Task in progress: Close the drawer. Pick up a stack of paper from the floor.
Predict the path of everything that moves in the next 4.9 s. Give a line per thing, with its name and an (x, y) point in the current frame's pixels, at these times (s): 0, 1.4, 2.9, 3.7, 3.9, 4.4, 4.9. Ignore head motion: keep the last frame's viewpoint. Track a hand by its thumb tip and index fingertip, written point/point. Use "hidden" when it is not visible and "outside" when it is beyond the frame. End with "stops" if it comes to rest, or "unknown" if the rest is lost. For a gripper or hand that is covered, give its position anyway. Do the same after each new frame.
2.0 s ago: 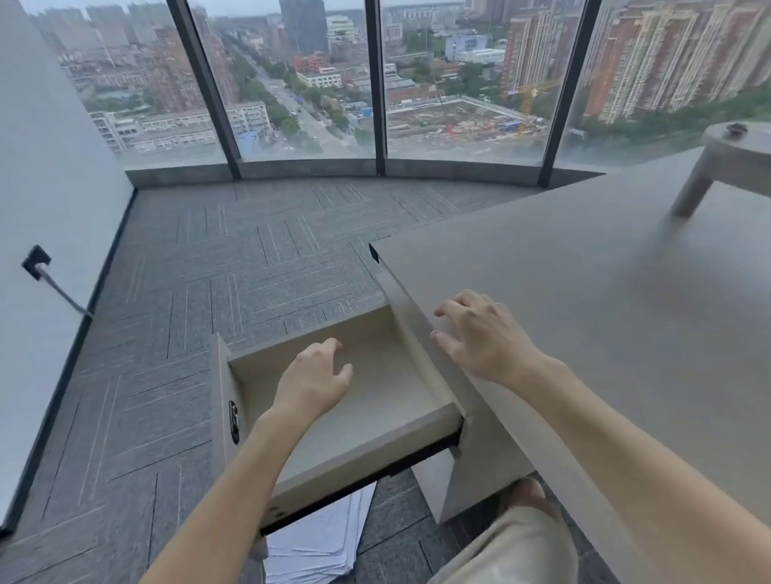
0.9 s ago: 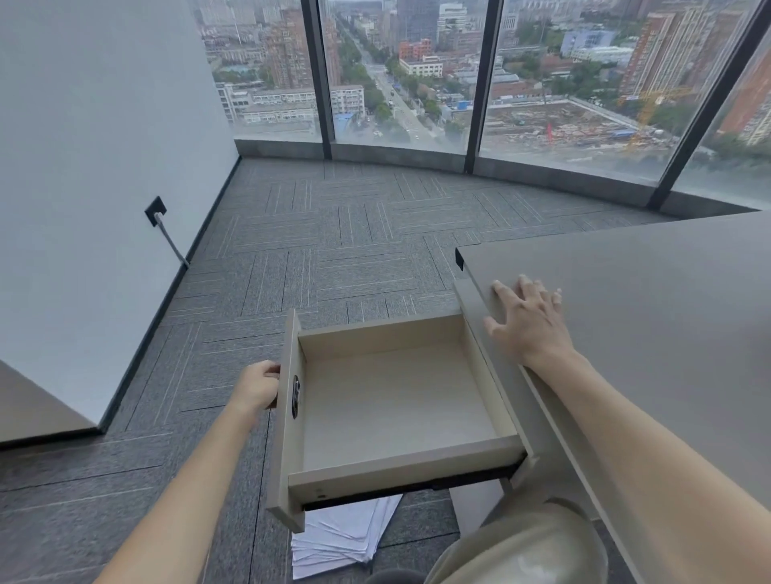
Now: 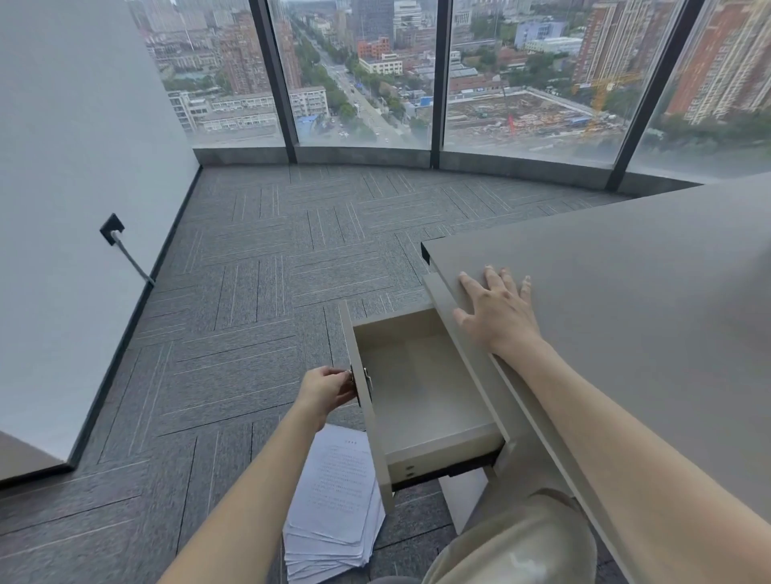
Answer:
beige desk drawer: (419, 395) (458, 375) (443, 356) stops
left hand: (351, 375)/(352, 375) (447, 352)/(444, 356) (438, 340)/(440, 359) (321, 415)/(319, 415) (291, 425)/(289, 425) (271, 435)/(271, 427) (284, 419)/(276, 413)
right hand: (455, 307)/(463, 273) (455, 297)/(463, 272) (455, 300)/(463, 275) (404, 397)/(411, 369) (374, 425)/(386, 392) (327, 412)/(343, 390) (327, 410)/(341, 403)

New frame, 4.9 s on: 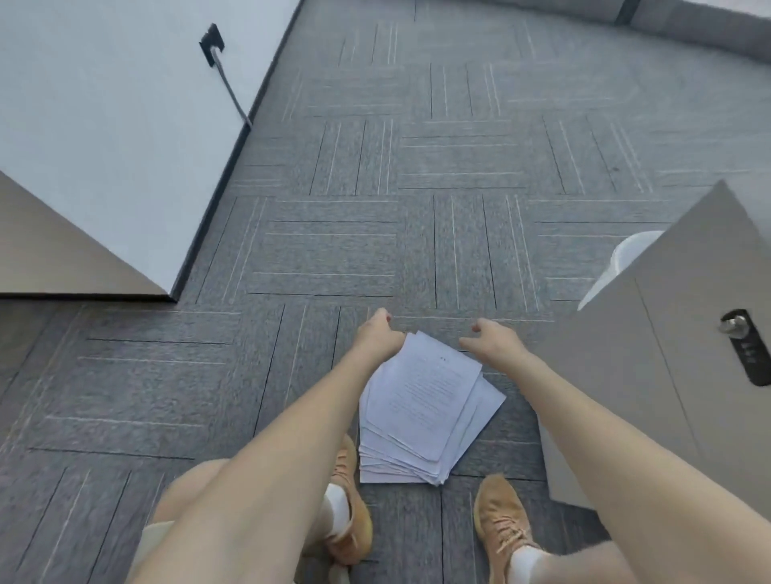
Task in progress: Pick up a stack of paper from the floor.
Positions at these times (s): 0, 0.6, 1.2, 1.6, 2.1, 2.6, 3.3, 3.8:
stack of white printed paper: (424, 407) (424, 407) (420, 398) stops
left hand: (403, 334)/(391, 320) (381, 376)/(374, 374) (376, 394)/(358, 387) (375, 394)/(370, 384) (371, 402)/(366, 396) (378, 396)/(367, 391) (388, 402)/(369, 394) (388, 402)/(376, 399)
right hand: (460, 338)/(474, 330) (445, 381)/(451, 377) (448, 410)/(474, 391) (438, 404)/(458, 379) (437, 408)/(456, 387) (440, 407)/(464, 394) (436, 405)/(460, 393) (437, 407)/(454, 396)

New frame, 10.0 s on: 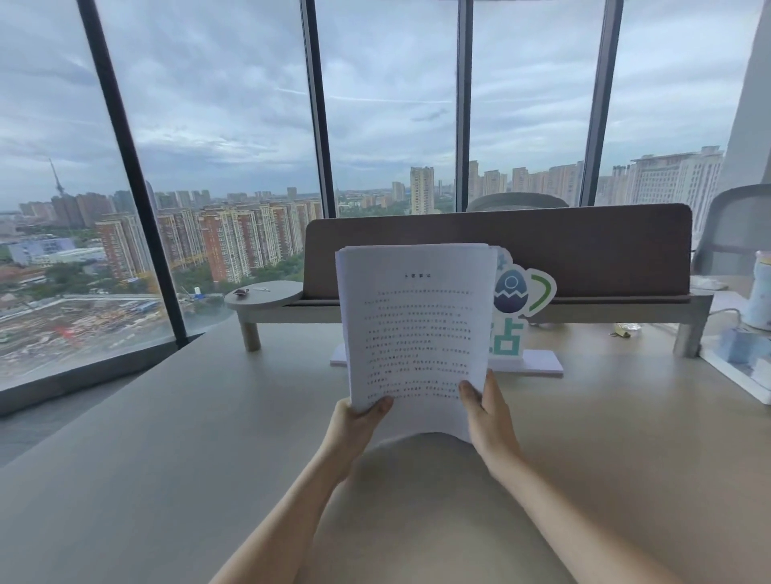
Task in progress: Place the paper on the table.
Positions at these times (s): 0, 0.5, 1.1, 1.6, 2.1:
stack of white printed paper: (416, 343) (393, 344) (293, 405) (233, 399) (219, 390)
left hand: (390, 400)/(391, 397) (356, 370)/(370, 375) (243, 420)/(257, 416) (170, 416)/(174, 409) (153, 405)/(176, 396)
right hand: (462, 383)/(464, 361) (446, 368)/(446, 345) (348, 405)/(335, 403) (289, 390)/(283, 397) (270, 389)/(263, 392)

